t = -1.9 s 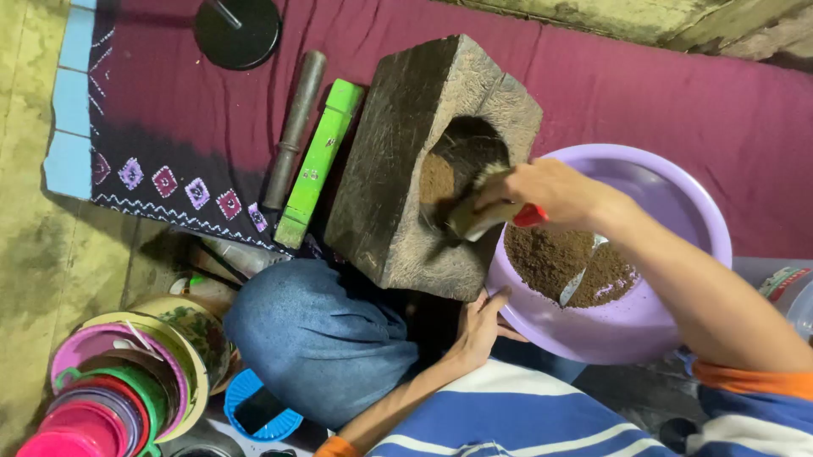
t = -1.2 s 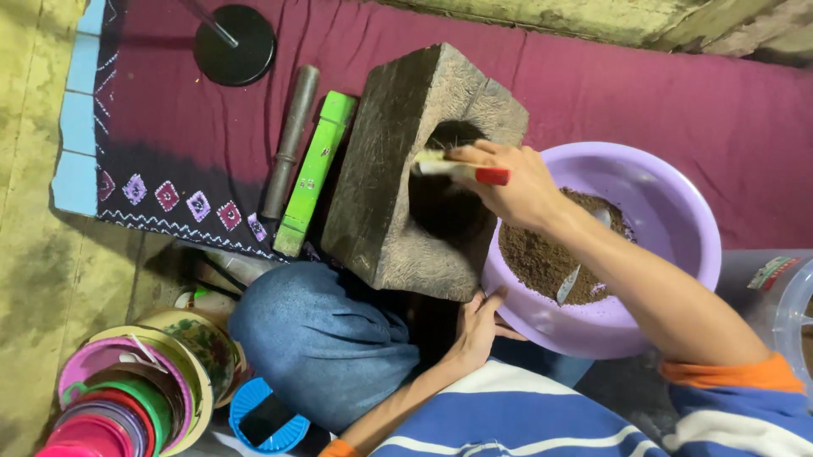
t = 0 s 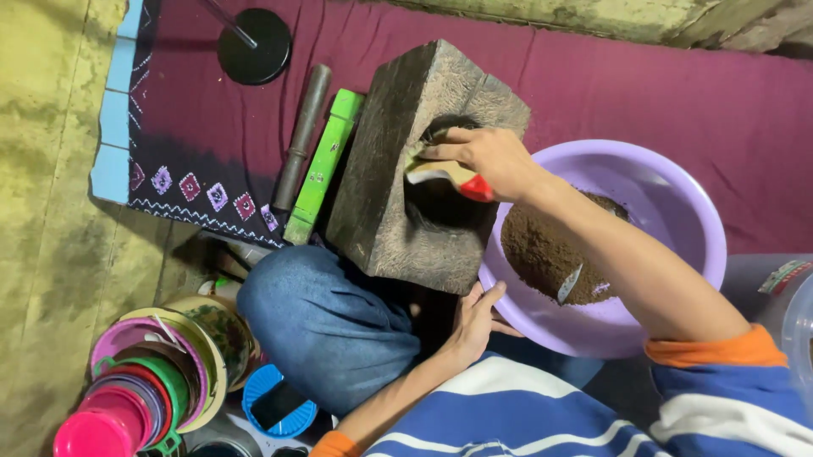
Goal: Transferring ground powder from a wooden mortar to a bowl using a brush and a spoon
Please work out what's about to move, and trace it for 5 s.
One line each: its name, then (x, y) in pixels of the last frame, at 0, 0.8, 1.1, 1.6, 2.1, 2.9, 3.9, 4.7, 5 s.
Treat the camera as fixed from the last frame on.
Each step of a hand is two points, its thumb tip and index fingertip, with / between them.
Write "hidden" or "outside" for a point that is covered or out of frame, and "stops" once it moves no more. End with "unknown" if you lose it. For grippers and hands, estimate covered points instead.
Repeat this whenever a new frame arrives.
paintbrush with red-tipped wooden handle: (445, 174) (439, 178) (456, 171) (479, 198) (458, 202) (493, 207) (645, 261) (580, 227) (609, 254)
left hand: (502, 281)/(506, 286) (502, 277)/(504, 285) (503, 278)/(505, 286) (505, 279)/(507, 285) (502, 280)/(504, 287) (503, 278)/(507, 287) (510, 308)/(493, 299) (525, 316)/(496, 310) (515, 274)/(494, 263)
right hand: (444, 170)/(425, 157) (450, 182)/(466, 178) (461, 183)/(464, 179) (479, 201)/(490, 200) (460, 193)/(464, 196) (523, 203)/(518, 206) (618, 261)/(618, 289) (563, 232)/(561, 220) (576, 256)/(581, 256)

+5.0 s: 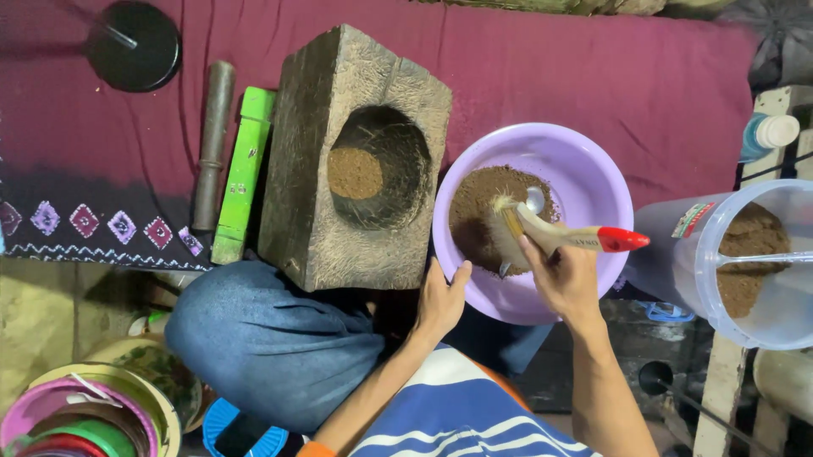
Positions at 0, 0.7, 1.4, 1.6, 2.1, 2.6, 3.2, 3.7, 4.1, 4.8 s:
paintbrush with red-tipped wooden handle: (549, 232) (564, 150) (556, 229) (559, 237) (561, 312) (645, 370) (609, 314) (611, 279) (616, 278) (624, 288)
left hand: (465, 263)/(444, 254) (459, 266)/(431, 236) (460, 268)/(434, 240) (460, 274)/(440, 256) (468, 278)/(460, 275) (468, 277)/(462, 271) (471, 322)/(468, 317) (539, 242)/(526, 195) (562, 243)/(552, 205) (562, 250)/(532, 198)
right hand: (519, 239)/(524, 239) (537, 151)/(538, 172) (533, 236)/(534, 236) (533, 241)/(536, 241) (547, 304)/(553, 308) (612, 352)/(620, 362) (582, 298)/(589, 305) (588, 266)/(601, 266) (580, 262)/(588, 268) (595, 274)/(603, 277)

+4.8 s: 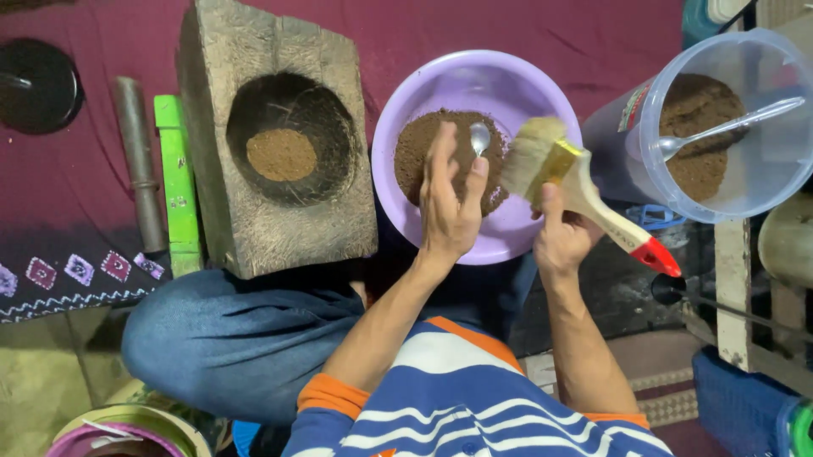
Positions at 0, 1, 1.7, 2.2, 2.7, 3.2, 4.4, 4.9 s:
paintbrush with red-tipped wooden handle: (578, 190) (541, 193) (468, 104) (462, 102) (496, 132) (557, 189) (530, 143) outside
left hand: (481, 163)/(447, 120) (379, 131)/(412, 103) (439, 243)/(390, 227) (431, 235)/(390, 221) (427, 233)/(391, 223) (438, 245)/(437, 230) (377, 193)/(344, 146) (273, 221)/(321, 238)
right hand: (546, 185)/(555, 186) (510, 185)/(518, 210) (461, 104)/(459, 101) (444, 108)/(450, 109) (467, 146)/(482, 134) (534, 191)/(542, 193) (512, 148)/(510, 160) outside/(465, 1)

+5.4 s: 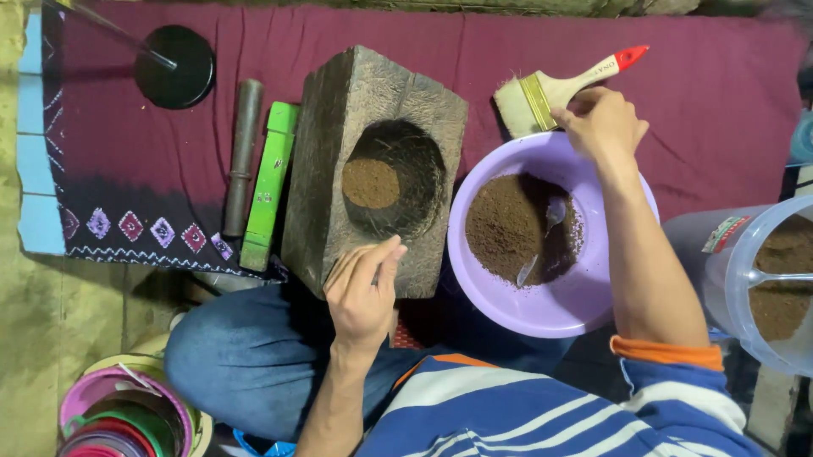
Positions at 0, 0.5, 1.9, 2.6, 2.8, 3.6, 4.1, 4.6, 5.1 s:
small metal spoon: (541, 241) (544, 237) (556, 232) (590, 240) (594, 263) (555, 258) (541, 250) (535, 247) (521, 231)
left hand: (399, 244)/(398, 238) (487, 293)/(473, 292) (491, 297)/(477, 293) (542, 264)/(528, 247) (584, 278)/(611, 247) (511, 240)/(505, 235) (508, 241)/(500, 234) (505, 243)/(496, 241) (502, 239)/(496, 235)
right hand: (554, 113)/(573, 103) (527, 273)/(543, 278) (561, 259)/(558, 255) (606, 277)/(606, 268) (598, 282)/(597, 276) (602, 253)/(609, 288) (584, 243)/(581, 251) (567, 254)/(564, 257) (518, 263)/(539, 231)

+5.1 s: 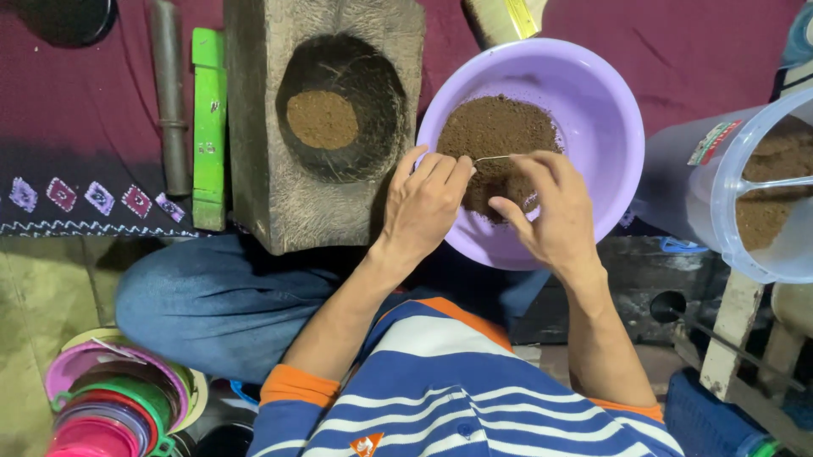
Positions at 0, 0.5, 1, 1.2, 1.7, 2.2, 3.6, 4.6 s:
small metal spoon: (490, 159) (532, 150) (590, 193) (587, 180) (380, 104) (403, 93) (370, 104) hidden
left hand: (471, 171)/(465, 167) (493, 197)/(461, 136) (548, 240)/(535, 150) (445, 195)/(421, 140) (313, 170)/(253, 135) (309, 160)/(260, 131) (318, 35)/outside (314, 27)/outside
right hand: (490, 195)/(512, 158) (513, 154)/(480, 161) (560, 178)/(531, 179) (549, 183)/(533, 171) (408, 110)/(399, 104) (331, 85)/(321, 65) (396, 106)/(403, 106) (349, 89)/(342, 78)

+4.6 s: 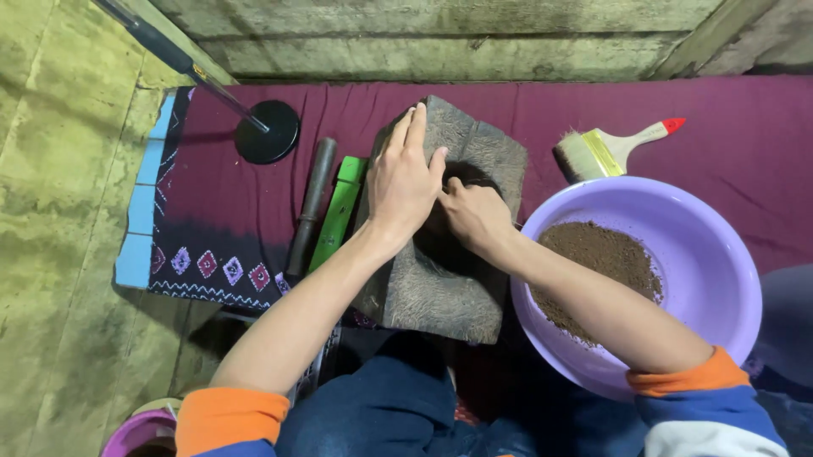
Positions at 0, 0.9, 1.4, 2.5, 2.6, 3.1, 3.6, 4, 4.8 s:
small metal spoon: hidden (444, 192) (444, 190) hidden hidden hidden (426, 201) (448, 196) (422, 200)
left hand: (443, 154)/(422, 107) (441, 339)/(397, 317) (445, 318)/(400, 317) (430, 301)/(392, 315) (430, 302)/(394, 316) (427, 301)/(395, 315) (431, 305)/(398, 317) (430, 306)/(398, 319) (436, 321)/(395, 322)
right hand: (453, 204)/(447, 196) (460, 216)/(445, 209) (452, 216)/(440, 207) (453, 210)/(436, 192) (448, 210)/(434, 199) (449, 208)/(434, 191) (452, 209)/(437, 193) (476, 222)/(460, 209) (444, 209)/(434, 199)

